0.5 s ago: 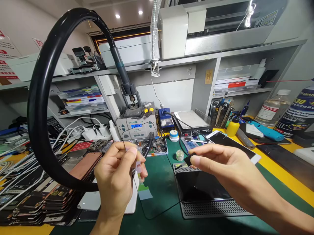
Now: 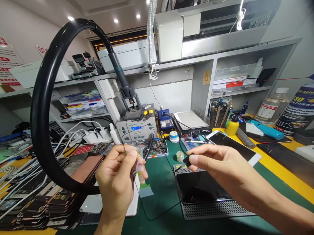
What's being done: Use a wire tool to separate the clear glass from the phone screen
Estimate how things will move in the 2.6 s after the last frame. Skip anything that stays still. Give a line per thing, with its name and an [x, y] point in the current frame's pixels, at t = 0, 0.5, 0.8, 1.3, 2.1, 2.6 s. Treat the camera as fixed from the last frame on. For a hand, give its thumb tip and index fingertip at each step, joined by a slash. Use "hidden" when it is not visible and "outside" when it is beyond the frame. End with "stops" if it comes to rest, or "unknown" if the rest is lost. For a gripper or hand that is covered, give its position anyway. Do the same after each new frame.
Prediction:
clear glass panel with thin black border: [150, 168] [152, 151] [183, 177] [182, 163] [178, 155] [180, 152]
small black-handled wire tool: [188, 160] [193, 150] [212, 140] [217, 168] [215, 138] [218, 135]
left hand: [135, 149]/[135, 155] [136, 154]/[136, 154] [159, 174]/[173, 177] [160, 168]/[176, 164] [158, 163]/[170, 157] [171, 161]/[170, 159]
right hand: [188, 158]/[187, 160] [197, 145]/[195, 148] [213, 129]/[213, 134] [220, 161]/[212, 167] [219, 133]/[217, 136] [220, 133]/[220, 134]

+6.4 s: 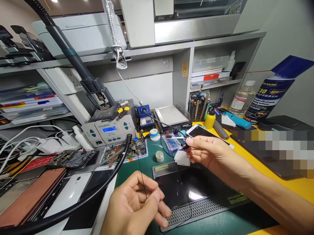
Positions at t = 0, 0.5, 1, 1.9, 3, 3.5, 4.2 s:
clear glass panel with thin black border: [164, 180] [134, 165] [129, 163] [128, 160] [113, 152] [106, 150] [101, 151]
small black-handled wire tool: [186, 142] [185, 178] [174, 178] [172, 180] [177, 150] [158, 143] [156, 149]
left hand: [168, 186]/[156, 193] [133, 167]/[130, 171] [131, 166]/[128, 169] [132, 166]/[126, 170] [122, 163]/[117, 164] [116, 158]/[111, 162] [112, 159]/[109, 163]
right hand: [186, 140]/[188, 147] [182, 183]/[188, 176] [171, 181]/[174, 177] [170, 185]/[174, 180] [175, 153]/[175, 151] [159, 146]/[158, 143] [156, 151]/[153, 151]

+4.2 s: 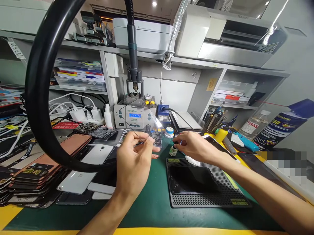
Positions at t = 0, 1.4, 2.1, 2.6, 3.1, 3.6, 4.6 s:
clear glass panel with thin black border: [145, 127] [154, 133] [156, 133] [157, 133] [157, 133] [156, 133] [187, 151]
small black-handled wire tool: [176, 143] [191, 153] [192, 154] [191, 155] [190, 155] [191, 155] [217, 133]
left hand: [154, 136]/[148, 138] [159, 137]/[151, 139] [160, 137]/[152, 139] [159, 137]/[152, 140] [160, 137]/[152, 140] [159, 137]/[152, 139] [168, 148]/[169, 145]
right hand: [176, 144]/[171, 144] [191, 154]/[192, 154] [191, 158]/[195, 156] [190, 160]/[194, 157] [189, 159]/[193, 157] [191, 158]/[194, 156] [223, 133]/[221, 136]

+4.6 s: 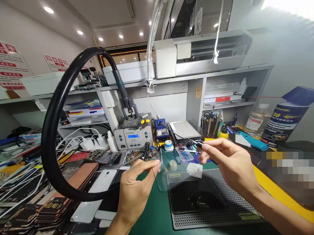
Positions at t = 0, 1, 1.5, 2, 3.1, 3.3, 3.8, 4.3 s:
clear glass panel with thin black border: [176, 166] [174, 192] [172, 194] [174, 193] [173, 193] stops
small black-handled wire tool: [199, 145] [201, 152] [196, 163] [194, 162] [196, 158] stops
left hand: [158, 166]/[159, 163] [170, 178]/[165, 164] [170, 178]/[167, 172] [172, 178]/[168, 172] [170, 179]/[167, 173] [168, 180]/[167, 172] [170, 179]/[167, 172] [170, 178]/[167, 171]
right hand: [203, 145]/[204, 147] [204, 149]/[200, 151] [197, 158]/[193, 160] [195, 157]/[191, 160] [197, 154]/[193, 155] [196, 156]/[191, 156] stops

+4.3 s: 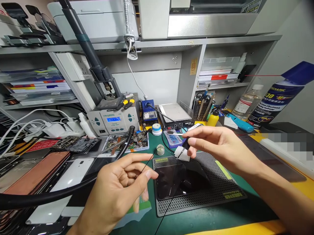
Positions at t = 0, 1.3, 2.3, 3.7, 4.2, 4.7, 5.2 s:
clear glass panel with thin black border: [155, 187] [145, 178] [142, 178] [151, 178] stops
small black-handled wire tool: [186, 145] [186, 134] [178, 150] [179, 144] stops
left hand: [154, 170]/[151, 160] [147, 155]/[140, 147] [141, 153]/[135, 147] [148, 163]/[139, 156] stops
right hand: [187, 140]/[183, 139] [191, 134]/[187, 130] [182, 151]/[178, 144] [183, 151]/[182, 141] [182, 152]/[181, 142] stops

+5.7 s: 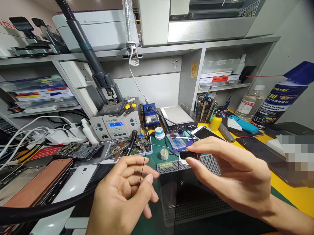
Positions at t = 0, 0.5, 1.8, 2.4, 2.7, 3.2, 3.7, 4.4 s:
small black-handled wire tool: [187, 155] [187, 157] [187, 158] [186, 157] [186, 161] [187, 163] [186, 166] [186, 169]
right hand: [190, 160]/[189, 152] [191, 161]/[188, 155] [190, 162]/[189, 157] [190, 162]/[189, 156] [190, 165]/[189, 160] [191, 167]/[189, 161] [191, 169]/[188, 164] [191, 171]/[187, 170]

